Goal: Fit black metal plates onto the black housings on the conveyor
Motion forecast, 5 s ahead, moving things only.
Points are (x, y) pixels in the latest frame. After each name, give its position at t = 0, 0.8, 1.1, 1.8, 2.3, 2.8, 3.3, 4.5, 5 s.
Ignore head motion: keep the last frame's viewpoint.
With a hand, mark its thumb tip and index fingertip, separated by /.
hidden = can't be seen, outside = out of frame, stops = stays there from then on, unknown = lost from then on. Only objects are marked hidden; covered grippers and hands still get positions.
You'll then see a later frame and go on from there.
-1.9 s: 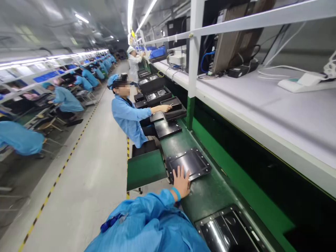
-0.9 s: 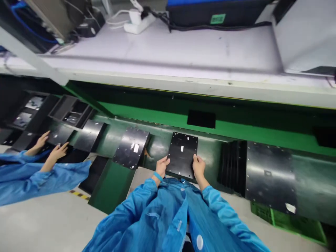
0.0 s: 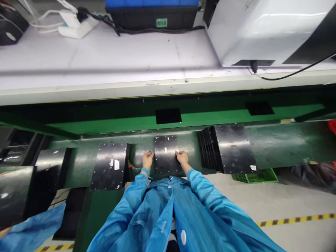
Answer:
black metal cover plate: (166, 154) (190, 153) (195, 152) (203, 146) stops
black metal cover plate: (110, 166) (110, 166) (110, 166) (111, 160) (129, 160) (154, 149) (144, 151) (112, 162) (112, 162)
black slotted housing tray: hidden hidden hidden hidden (137, 157) (154, 144) (138, 149) (164, 150) (164, 150)
glossy black thin panel: (169, 115) (169, 115) (169, 115) (169, 115) (169, 115) (169, 115) (169, 115) (128, 114) (132, 113)
left hand: (153, 154)/(151, 152) (181, 157)/(179, 151) (186, 156)/(184, 152) (114, 164)/(113, 167) (127, 158)/(118, 157) (152, 156)/(151, 150) (127, 154)/(130, 155) (96, 174)/(98, 177) (122, 156)/(123, 160)
right hand: (177, 152)/(178, 154) (249, 167)/(249, 170) (252, 162)/(248, 161) (177, 145)/(179, 144) (132, 152)/(137, 149) (146, 147)/(154, 148) (135, 147)/(141, 144) (140, 121)/(140, 108) (139, 115)/(144, 115)

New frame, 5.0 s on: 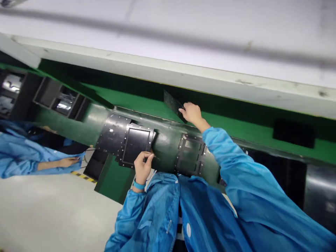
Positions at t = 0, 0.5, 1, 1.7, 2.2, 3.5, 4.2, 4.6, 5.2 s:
black metal cover plate: (136, 146) (136, 146) (136, 146) (136, 146) (136, 146) hidden hidden (142, 147) (155, 159)
glossy black thin panel: (174, 106) (200, 168) (194, 162) (191, 157) (190, 155) (185, 161) (188, 156) (193, 162) (193, 162)
left hand: (152, 155)/(152, 158) (191, 175)/(190, 169) (190, 173)/(191, 170) (180, 165)/(176, 165) (179, 164)/(175, 164) (184, 150)/(182, 149) unknown
right hand: (180, 110)/(184, 110) (224, 165)/(229, 159) (206, 165)/(203, 166) (195, 152)/(197, 153) (200, 156)/(206, 153) (201, 160)/(208, 154) (199, 149)/(202, 146) (209, 156)/(209, 152) (172, 160)/(170, 159)

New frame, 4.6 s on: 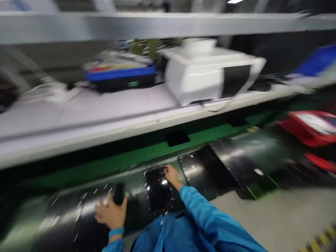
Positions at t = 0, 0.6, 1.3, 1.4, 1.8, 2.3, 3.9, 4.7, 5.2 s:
black metal cover plate: (96, 210) (109, 206) (155, 188) (156, 188) (156, 186) (165, 184) (193, 174) stops
black metal cover plate: hidden (89, 221) (89, 221) (89, 221) (89, 221) (89, 221) hidden (147, 184) (136, 184)
black slotted housing tray: hidden hidden hidden hidden hidden hidden hidden (151, 202) (143, 186)
left hand: (126, 196)/(112, 193) (110, 233)/(106, 219) (145, 198)/(144, 194) (146, 198)/(145, 194) (144, 196)/(143, 191) (155, 191)/(154, 188) unknown
right hand: (165, 172)/(165, 169) (134, 198)/(135, 200) (168, 182)/(168, 184) (168, 182)/(168, 182) (166, 177)/(167, 179) (173, 176)/(176, 178) unknown

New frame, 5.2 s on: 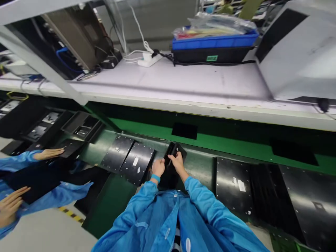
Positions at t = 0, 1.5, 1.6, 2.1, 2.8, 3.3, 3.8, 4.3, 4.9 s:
black metal cover plate: (170, 160) (139, 162) (139, 162) (139, 162) (139, 162) (139, 162) (139, 162) (139, 162) (139, 159)
black slotted housing tray: (175, 165) (185, 169) stops
glossy black thin panel: (184, 131) (174, 127) (176, 130) (187, 171) (189, 171) (185, 170) (180, 173) (183, 173) (185, 168)
left hand: (163, 160)/(164, 165) (153, 163)/(153, 163) (155, 158)/(154, 155) (183, 173)/(184, 174) (179, 183)/(173, 180) (173, 183)/(170, 181) (171, 181)/(168, 179) (178, 156)/(174, 153) (150, 169)/(146, 156)
right hand: (170, 157)/(174, 157) (179, 128)/(184, 130) (182, 132)/(187, 135) (194, 176)/(191, 182) (198, 180)/(201, 180) (191, 191)/(196, 189) (192, 187)/(195, 186) (190, 159)/(192, 157) (191, 165)/(191, 165)

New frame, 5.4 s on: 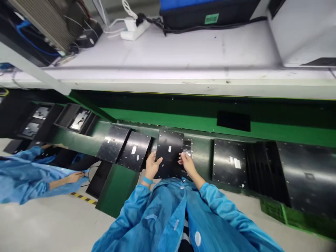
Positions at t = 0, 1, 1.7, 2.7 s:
black metal cover plate: (170, 154) (182, 158) (236, 163) (228, 162)
black metal cover plate: (135, 150) (135, 150) (135, 150) (149, 152)
black slotted housing tray: (187, 152) (182, 161) hidden hidden
right hand: (182, 153)/(179, 155) (192, 156)/(195, 157) (213, 166)/(219, 162) (155, 144)/(157, 145)

